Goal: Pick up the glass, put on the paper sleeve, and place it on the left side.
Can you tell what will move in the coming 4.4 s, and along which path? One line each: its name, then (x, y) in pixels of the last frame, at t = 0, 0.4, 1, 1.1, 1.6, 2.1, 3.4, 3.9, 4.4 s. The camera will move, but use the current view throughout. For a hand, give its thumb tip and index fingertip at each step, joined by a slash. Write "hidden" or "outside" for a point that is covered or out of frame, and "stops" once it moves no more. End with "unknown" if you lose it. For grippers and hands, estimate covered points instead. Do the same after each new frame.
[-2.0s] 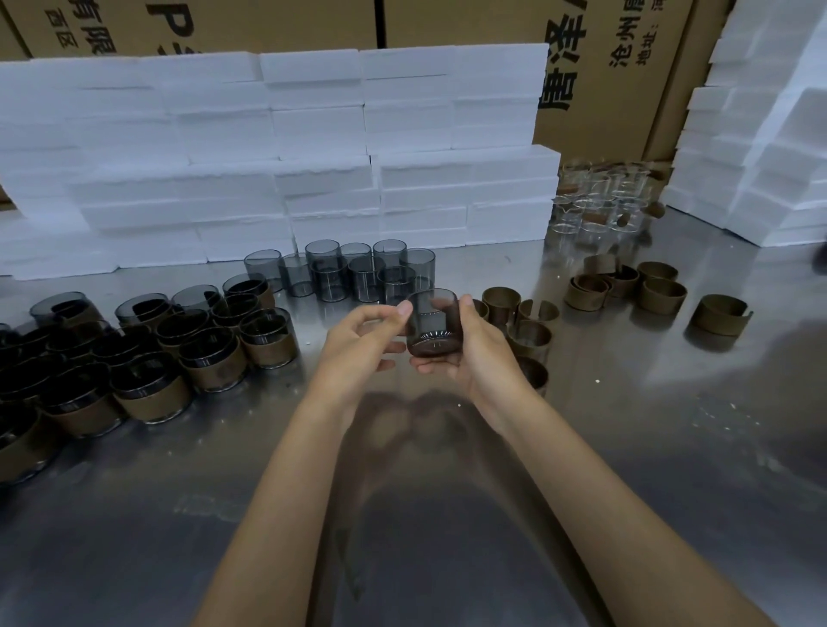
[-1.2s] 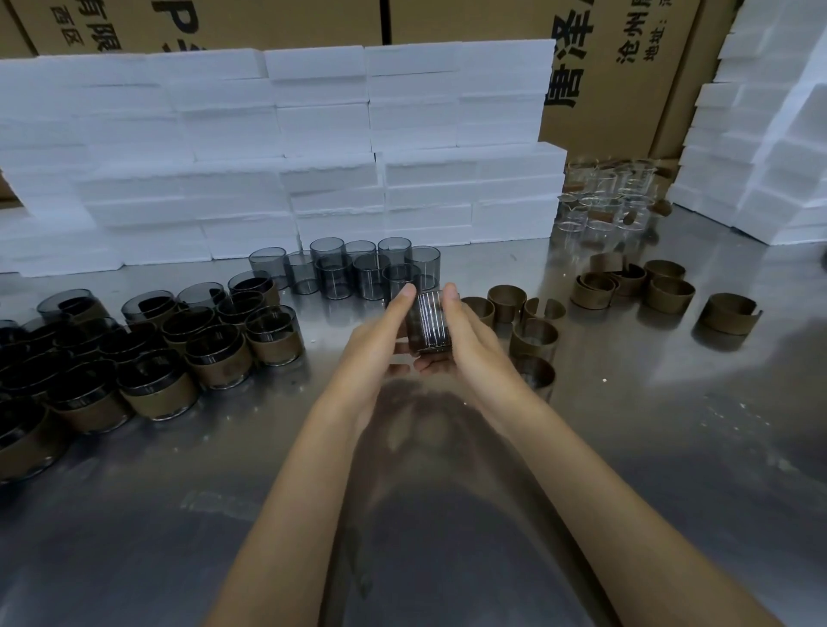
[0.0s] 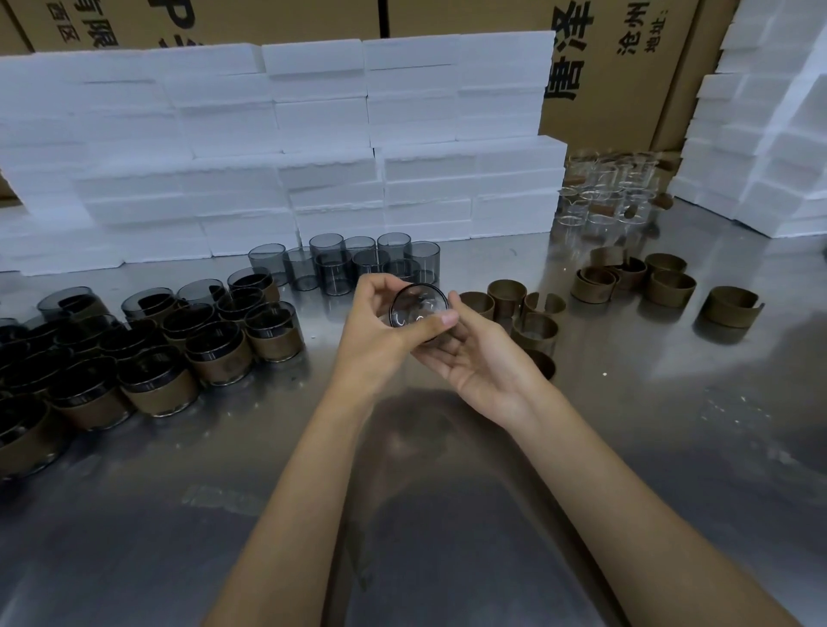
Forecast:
smoky grey glass: (419, 310) (422, 314) (432, 301) (426, 293) (430, 303) (423, 298) (437, 318) (442, 315) (422, 322)
brown paper sleeve: (543, 363) (543, 363) (543, 363) (543, 363) (543, 363) (543, 363) (440, 335) (447, 334) (427, 329)
left hand: (452, 316)/(409, 289) (408, 288)/(407, 290) (460, 332)/(426, 276) (440, 302)/(412, 263) (409, 278)/(425, 271) (413, 282)/(416, 269) (453, 295)/(448, 288) (454, 313)/(447, 289) (386, 279)/(424, 308)
right hand: (446, 296)/(417, 309) (446, 299)/(417, 312) (462, 286)/(430, 297) (457, 282)/(429, 295) (413, 298)/(426, 279) (480, 256)/(452, 292) (442, 272)/(425, 286) (467, 265)/(432, 298) (439, 285)/(423, 307)

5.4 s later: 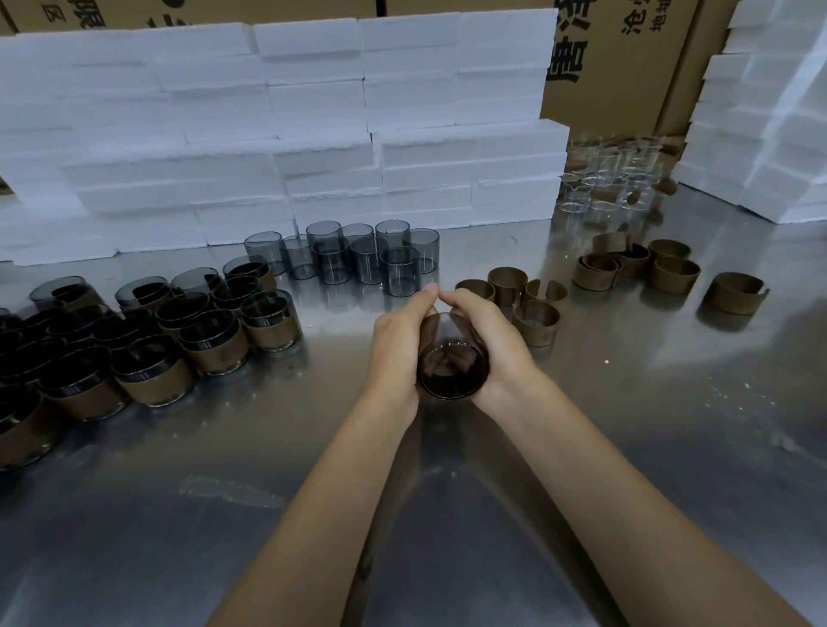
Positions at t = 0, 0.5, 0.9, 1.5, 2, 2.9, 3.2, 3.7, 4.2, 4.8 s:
smoky grey glass: (452, 358) (457, 357) (436, 332) (467, 310) (437, 276) (376, 314) (343, 316) (325, 308) stops
brown paper sleeve: (452, 339) (457, 338) (419, 334) (450, 310) (438, 272) (379, 331) (350, 330) (334, 321) (322, 324) (322, 324)
smoky grey glass: (401, 271) (401, 271) (401, 271) (401, 271) (401, 271) (401, 271) (401, 271) (401, 271) (413, 265) (432, 285)
left hand: (440, 289)/(449, 312) (444, 282)/(446, 323) (415, 258)/(438, 302) (469, 354)/(464, 281) (445, 315)/(411, 243) (397, 329)/(364, 265) (360, 316)/(308, 269) (336, 319)/(289, 275) (421, 287)/(402, 259) (430, 284)/(392, 280)
right hand: (435, 296)/(439, 312) (440, 292)/(455, 315) (431, 295)/(404, 318) (473, 272)/(437, 291) (463, 272)/(423, 281) (447, 309)/(441, 294) (450, 308)/(441, 303) (467, 313)/(455, 312) (472, 309)/(459, 307) (464, 299)/(456, 307)

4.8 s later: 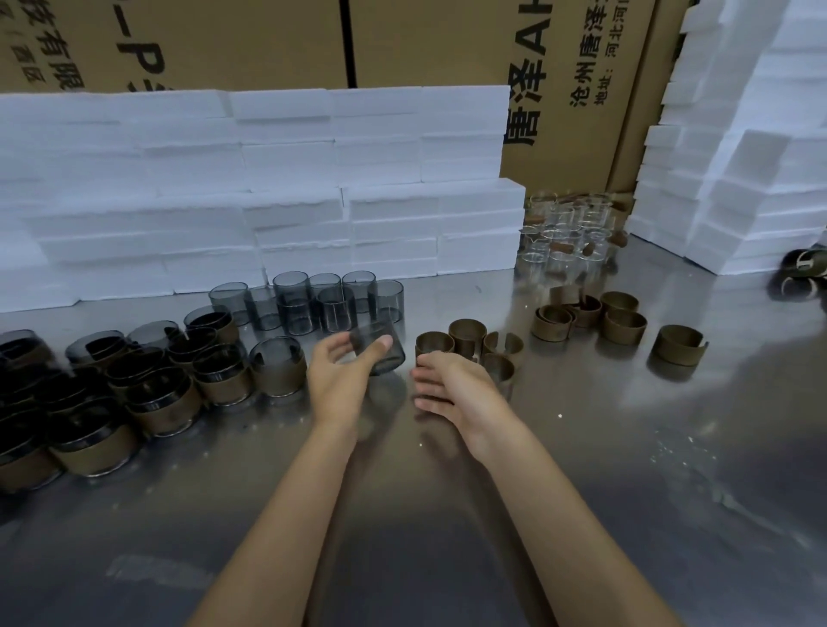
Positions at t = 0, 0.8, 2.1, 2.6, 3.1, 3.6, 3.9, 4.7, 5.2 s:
smoky grey glass: (379, 348) (384, 362) (379, 361) (370, 368) (379, 361) (390, 379) (384, 385) (401, 381) (370, 357)
left hand: (387, 339)/(352, 333) (378, 341)/(396, 349) (359, 327)/(381, 339) (375, 326)/(389, 337) (372, 332)/(392, 339) (395, 407)/(403, 337) (423, 385)/(401, 348) (398, 382)/(417, 335) (388, 335)/(365, 311)
right hand: (420, 354)/(413, 361) (419, 313)/(369, 369) (422, 327)/(387, 348) (389, 321)/(363, 363) (417, 319)/(373, 373) (407, 346)/(388, 356) (406, 342)/(389, 354) (412, 350)/(403, 360) (416, 329)/(391, 360)

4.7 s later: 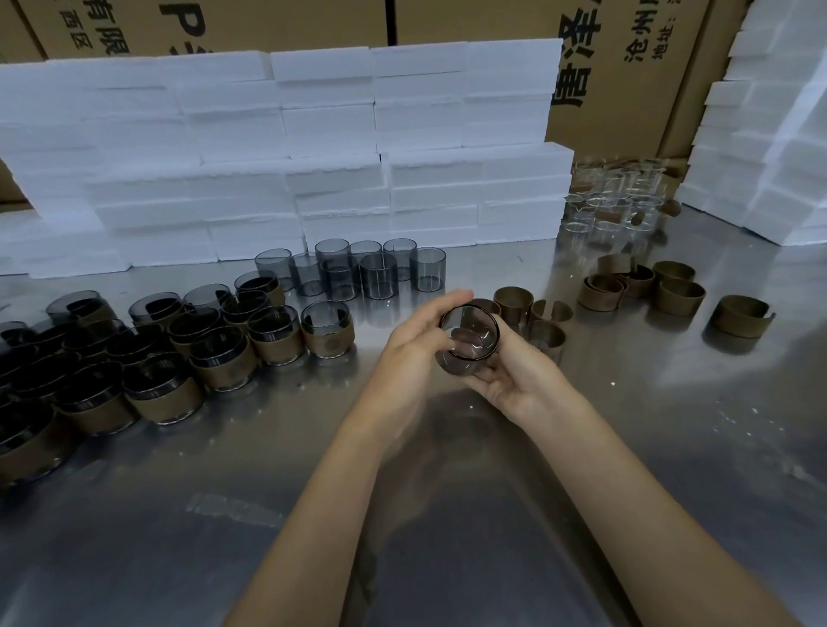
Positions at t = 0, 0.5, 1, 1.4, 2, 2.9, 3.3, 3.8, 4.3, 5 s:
smoky grey glass: (467, 339) (436, 314) (425, 329) (424, 328) (393, 320) (439, 325) (446, 334) (449, 336) (451, 328) (456, 383)
brown paper sleeve: (486, 306) (486, 306) (486, 306) (486, 306) (475, 327) (440, 340) (451, 347) (453, 351) (457, 335) (458, 367)
left hand: (455, 343)/(474, 297) (444, 297)/(418, 274) (388, 284)/(426, 294) (421, 293)/(440, 305) (380, 290)/(387, 294) (451, 312)/(438, 298) (456, 328)/(447, 306) (448, 334)/(449, 314) (437, 294)/(446, 313) (440, 327)/(442, 362)
right hand: (464, 314)/(455, 324) (471, 292)/(444, 324) (398, 327)/(452, 343) (448, 304)/(454, 339) (476, 346)/(473, 337) (455, 275)/(444, 281) (467, 277)/(425, 314) (473, 280)/(431, 320) (484, 284)/(454, 318) (451, 328)/(454, 354)

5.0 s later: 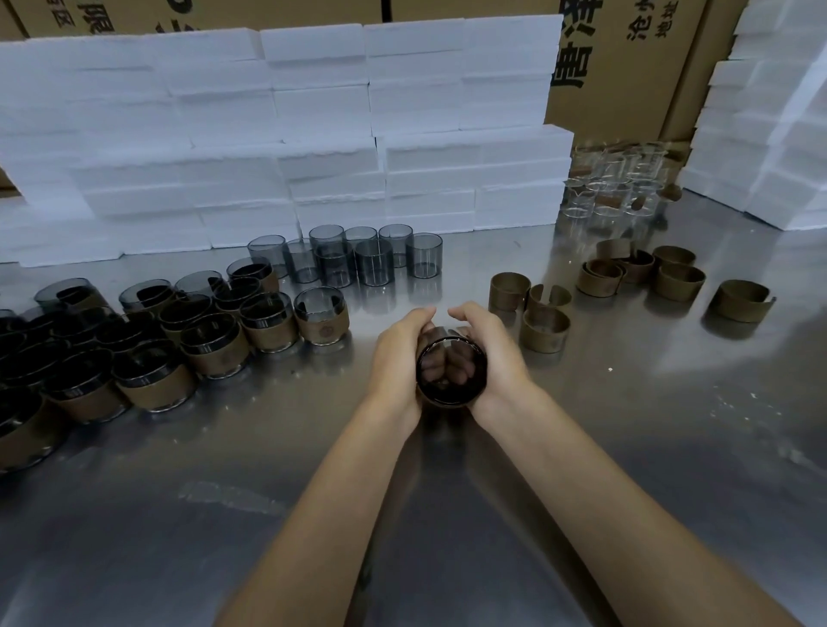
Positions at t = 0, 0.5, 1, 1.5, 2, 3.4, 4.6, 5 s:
smoky grey glass: (451, 368) (456, 370) (448, 343) (479, 323) (464, 291) (383, 331) (310, 323) (310, 323)
brown paper sleeve: (451, 352) (456, 353) (425, 345) (459, 323) (468, 287) (386, 347) (312, 336) (312, 336)
left hand: (435, 313)/(435, 347) (434, 314)/(431, 344) (417, 269)/(435, 320) (468, 357)/(474, 269) (461, 333)/(439, 268) (404, 339)/(378, 281) (407, 276)/(387, 243) (395, 272)/(378, 264)
right hand: (445, 314)/(448, 340) (456, 330)/(464, 340) (437, 304)/(414, 330) (479, 285)/(445, 303) (483, 273)/(429, 288) (437, 327)/(437, 312) (465, 321)/(455, 318) (464, 319)/(455, 318)

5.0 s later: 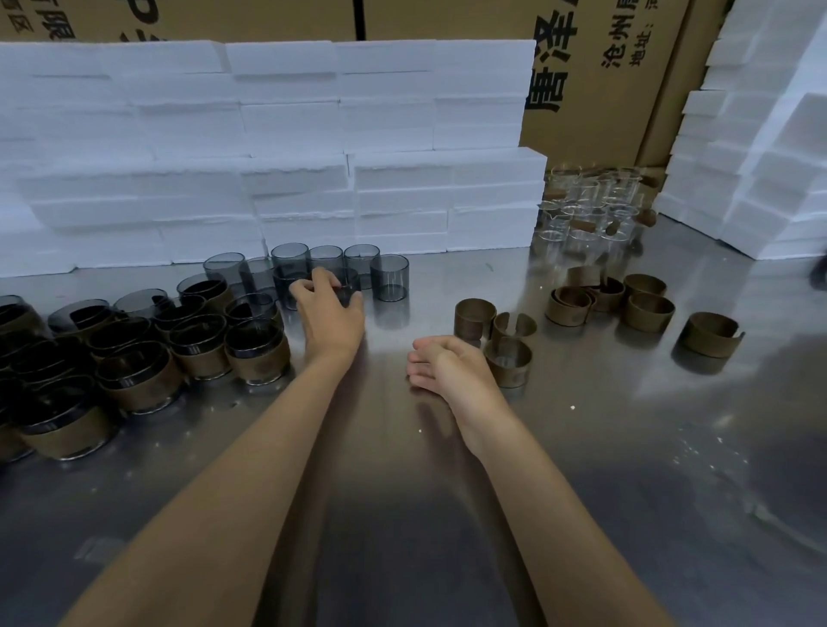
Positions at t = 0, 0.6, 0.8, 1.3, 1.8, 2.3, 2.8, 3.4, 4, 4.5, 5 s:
smoky grey glass: (336, 287) (397, 343) (404, 354) (393, 343) (387, 341) (385, 337) (384, 333) (401, 335) (405, 342) (393, 354) (415, 344)
left hand: (356, 296)/(339, 287) (405, 331)/(388, 328) (400, 346)/(394, 338) (365, 335)/(367, 329) (398, 312)/(415, 324) (366, 314)/(354, 317) (396, 310)/(398, 315) (393, 326)/(412, 322) (423, 366)/(406, 312) (384, 320)/(391, 321) (436, 369)/(418, 299)
right hand: (422, 350)/(412, 349) (402, 303)/(399, 330) (392, 308)/(375, 337) (436, 316)/(406, 339) (388, 297)/(367, 322) (429, 311)/(399, 316) (391, 300)/(352, 329) (432, 310)/(388, 322) (433, 312)/(400, 323) (418, 321)/(387, 335) (445, 316)/(413, 331)

